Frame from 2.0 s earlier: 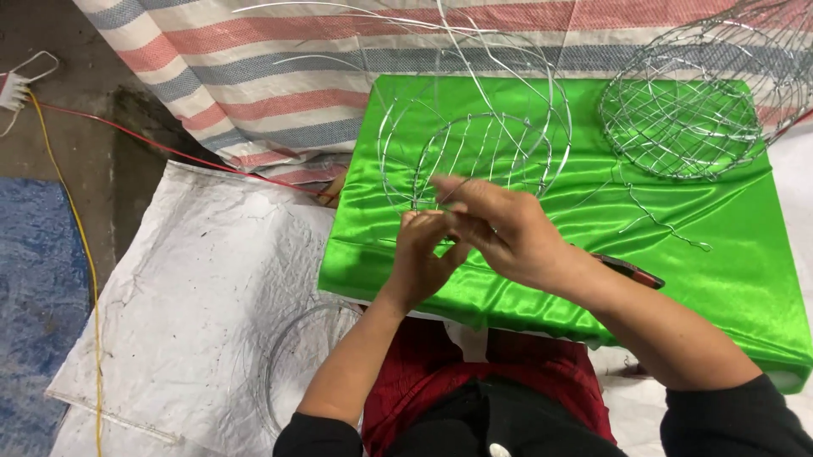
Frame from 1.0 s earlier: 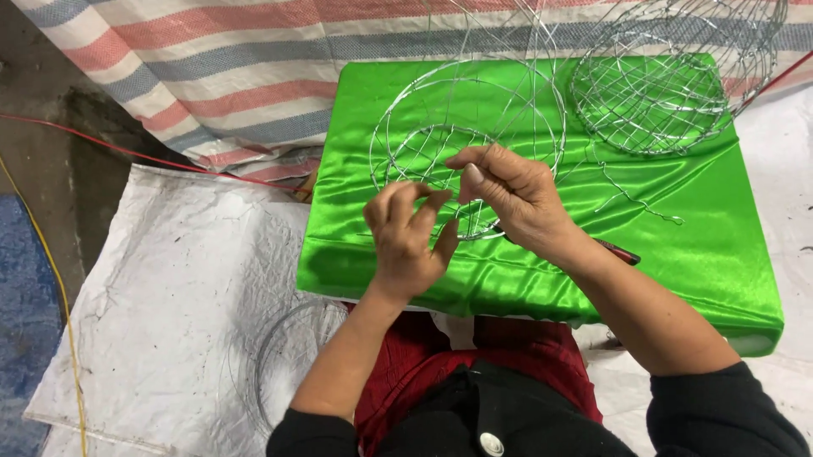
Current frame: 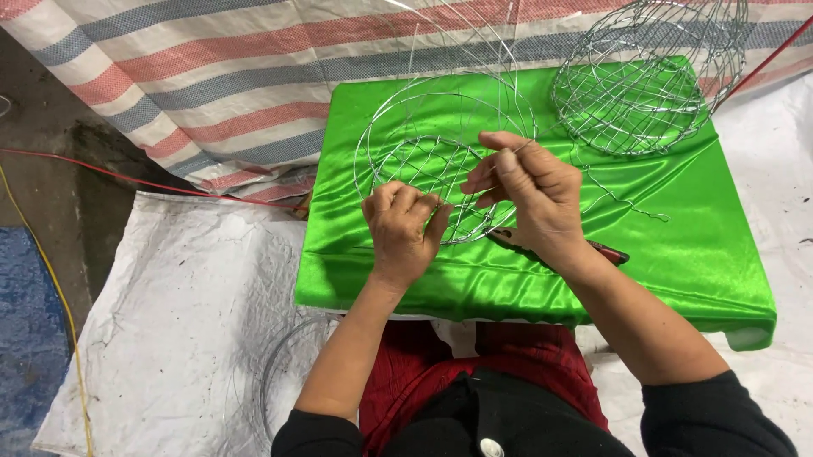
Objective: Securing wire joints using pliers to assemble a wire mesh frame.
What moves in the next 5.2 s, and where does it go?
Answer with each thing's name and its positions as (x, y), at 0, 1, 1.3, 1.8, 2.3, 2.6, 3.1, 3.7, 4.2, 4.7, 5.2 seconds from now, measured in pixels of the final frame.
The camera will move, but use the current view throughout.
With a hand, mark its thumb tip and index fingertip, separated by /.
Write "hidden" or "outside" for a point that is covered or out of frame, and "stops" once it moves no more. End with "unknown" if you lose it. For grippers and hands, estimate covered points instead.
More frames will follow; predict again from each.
unfinished round wire mesh frame: (434, 180) (431, 177) (429, 175) (428, 176) (424, 176) (422, 176) (424, 177) (415, 180) (419, 176) (415, 171) (418, 168)
left hand: (452, 206)/(438, 205) (443, 205)/(435, 200) (437, 205)/(431, 206) (424, 202)/(423, 208) (432, 213)/(427, 212) (431, 216)/(421, 217) (434, 200)/(423, 203) (451, 233)/(439, 219) (442, 220)/(430, 204) (442, 220)/(422, 185) (464, 250)/(413, 190)
right hand: (501, 155)/(482, 137) (456, 214)/(451, 205) (453, 214)/(450, 207) (451, 215)/(448, 211) (448, 213)/(444, 209) (449, 214)/(447, 211) (458, 203)/(455, 178) (468, 180)/(457, 168) (509, 170)/(489, 155) (507, 168)/(488, 153) (505, 173)/(486, 165)

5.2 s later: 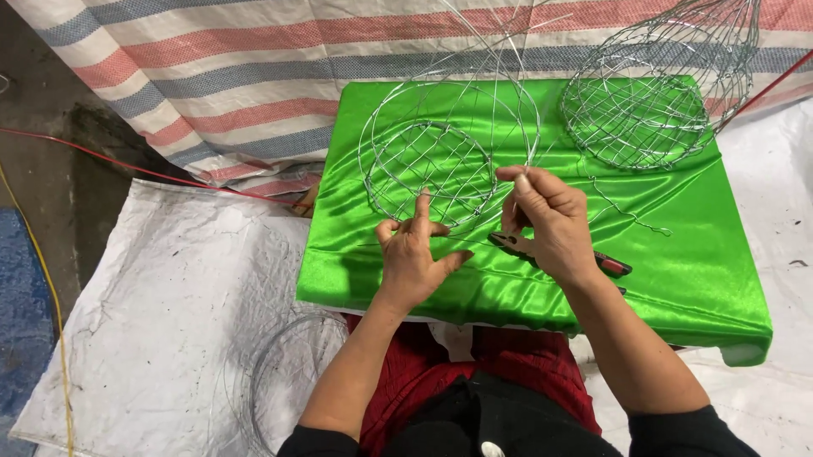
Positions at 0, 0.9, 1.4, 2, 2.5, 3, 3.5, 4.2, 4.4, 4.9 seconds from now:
left hand: (473, 255)/(425, 193) (454, 253)/(427, 191) (456, 252)/(427, 190) (455, 253)/(428, 189) (471, 256)/(429, 190) (480, 252)/(460, 231) (481, 242)/(458, 229) (472, 240)/(453, 233) (470, 235)/(453, 231) (453, 228)/(450, 231)
right hand: (522, 180)/(502, 171) (471, 255)/(474, 270) (473, 261)/(471, 270) (476, 262)/(472, 274) (466, 223)/(464, 235) (465, 204)/(471, 213) (430, 188)/(429, 189) (420, 173)/(422, 180) (430, 142)/(428, 151) (480, 97)/(475, 87)

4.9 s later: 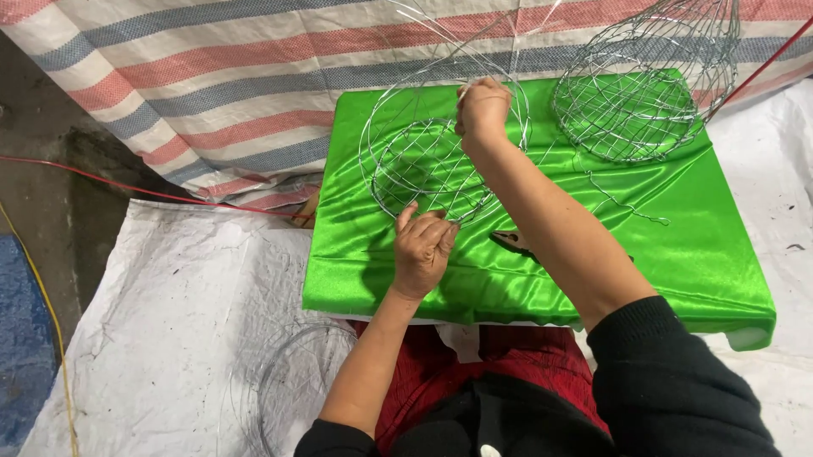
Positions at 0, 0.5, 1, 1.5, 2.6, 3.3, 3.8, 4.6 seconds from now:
left hand: (456, 227)/(453, 229) (483, 209)/(467, 216) (462, 206)/(451, 227) (456, 195)/(443, 218) (435, 214)/(415, 223) (441, 206)/(431, 179) (440, 208)/(426, 175) (439, 207)/(420, 191)
right hand: (473, 98)/(468, 88) (453, 95)/(455, 95) (456, 96)/(456, 87) (434, 110)/(432, 113) (452, 87)/(448, 91) (458, 112)/(451, 92) (456, 143)/(445, 128) (447, 159)/(434, 127)

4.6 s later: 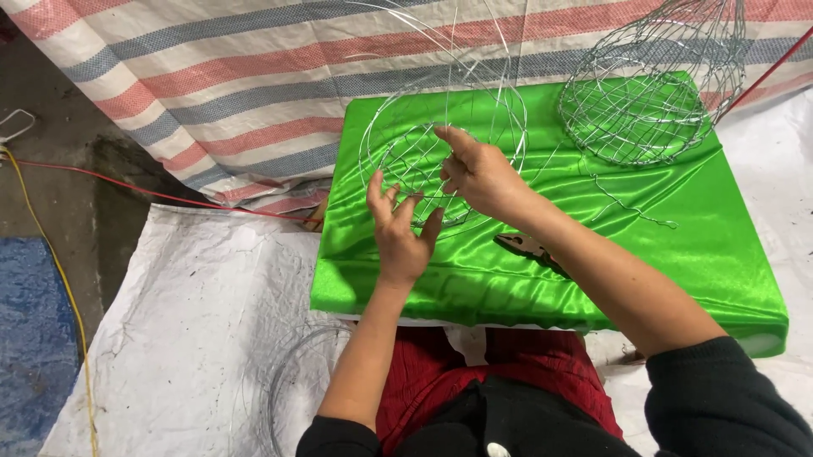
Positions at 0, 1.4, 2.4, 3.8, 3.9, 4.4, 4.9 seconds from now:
left hand: (442, 210)/(423, 194) (433, 55)/(408, 49) (409, 89)/(397, 87) (417, 145)/(387, 110) (412, 123)/(372, 53) (401, 118)/(411, 87) (392, 93)/(319, 48)
right hand: (449, 163)/(437, 132) (442, 184)/(446, 130) (437, 182)/(420, 137) (438, 151)/(427, 120) (435, 155)/(421, 125) (442, 160)/(424, 129) (432, 161)/(413, 136)

